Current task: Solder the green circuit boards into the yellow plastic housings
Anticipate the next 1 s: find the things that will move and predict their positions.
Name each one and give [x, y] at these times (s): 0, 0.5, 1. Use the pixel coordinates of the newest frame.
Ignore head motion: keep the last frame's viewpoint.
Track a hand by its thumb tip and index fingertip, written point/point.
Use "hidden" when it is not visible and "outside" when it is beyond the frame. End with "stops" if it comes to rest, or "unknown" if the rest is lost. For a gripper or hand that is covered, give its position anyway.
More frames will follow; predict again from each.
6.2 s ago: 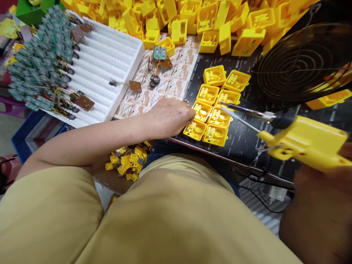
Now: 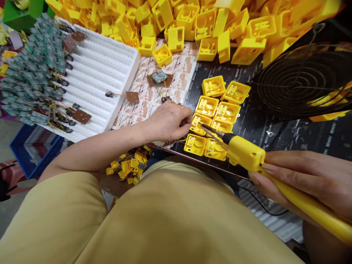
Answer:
yellow soldering gun: [253, 158] [257, 151] [262, 151]
left hand: [186, 125]/[186, 127] [188, 112]/[188, 115] [185, 119]/[184, 122]
right hand: [247, 172]/[255, 176] [258, 166]/[274, 145] [258, 168]/[271, 144]

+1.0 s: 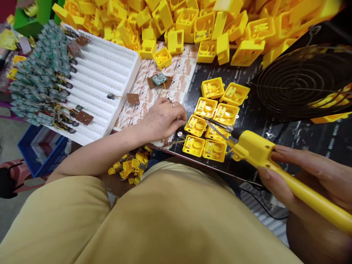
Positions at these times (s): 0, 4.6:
left hand: [183, 120]/[182, 123] [192, 106]/[191, 109]

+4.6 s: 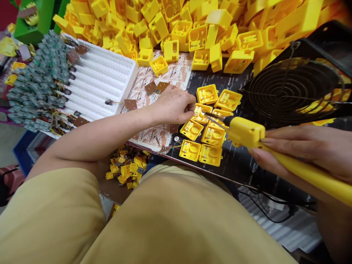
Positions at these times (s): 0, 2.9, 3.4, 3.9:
left hand: [189, 112]/[188, 114] [190, 106]/[192, 108] [190, 106]/[193, 107] [200, 89]/[202, 89]

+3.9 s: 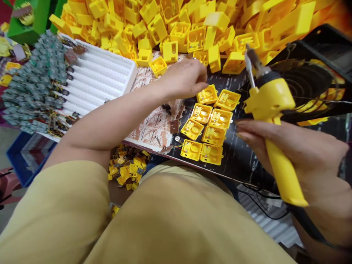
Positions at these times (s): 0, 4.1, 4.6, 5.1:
yellow plastic housing: [207, 95] [200, 103] [200, 104] [192, 105]
left hand: [201, 89]/[203, 90] [186, 105]/[187, 106] [185, 105]/[187, 106] [173, 96]/[179, 93]

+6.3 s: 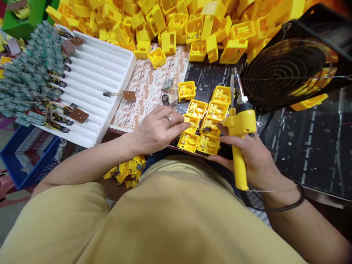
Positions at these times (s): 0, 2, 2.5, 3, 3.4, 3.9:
yellow soldering gun: [241, 128] [256, 170] [265, 172] [276, 174] [258, 175] [275, 173]
left hand: [176, 127]/[188, 123] [196, 131]/[193, 132] stops
right hand: [209, 155]/[217, 139] [255, 184]/[255, 175] unknown

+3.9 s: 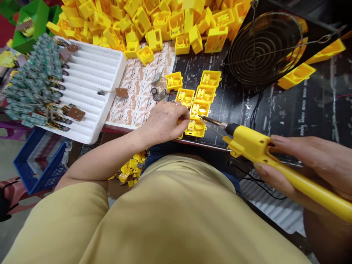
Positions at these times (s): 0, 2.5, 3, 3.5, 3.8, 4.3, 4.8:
yellow soldering gun: [257, 146] [239, 86] [198, 71] [214, 61] [216, 45] [254, 64] [260, 66]
yellow plastic housing: [179, 133] hidden [171, 131] stops
yellow plastic housing: hidden [182, 113] [176, 113] [170, 112] [170, 112] hidden hidden
yellow plastic housing: [195, 128] [201, 132] [188, 134] stops
yellow plastic housing: [200, 110] [203, 112] [186, 116] stops
yellow plastic housing: [205, 93] [205, 93] [191, 100] [197, 98] stops
green circuit board with wires: hidden hidden hidden [125, 65] [187, 94] [200, 102] [202, 104]
left hand: [184, 120]/[184, 122] [190, 141]/[201, 129] [163, 123]/[175, 107] [128, 80]/[132, 85] [173, 102]/[184, 86] [182, 89]/[187, 78] [187, 100]/[199, 98]
right hand: [250, 161]/[268, 137] [208, 120]/[217, 100] [186, 107]/[194, 87] [192, 99]/[188, 82] [179, 102]/[187, 84] [195, 107]/[212, 95] [193, 111]/[211, 100]

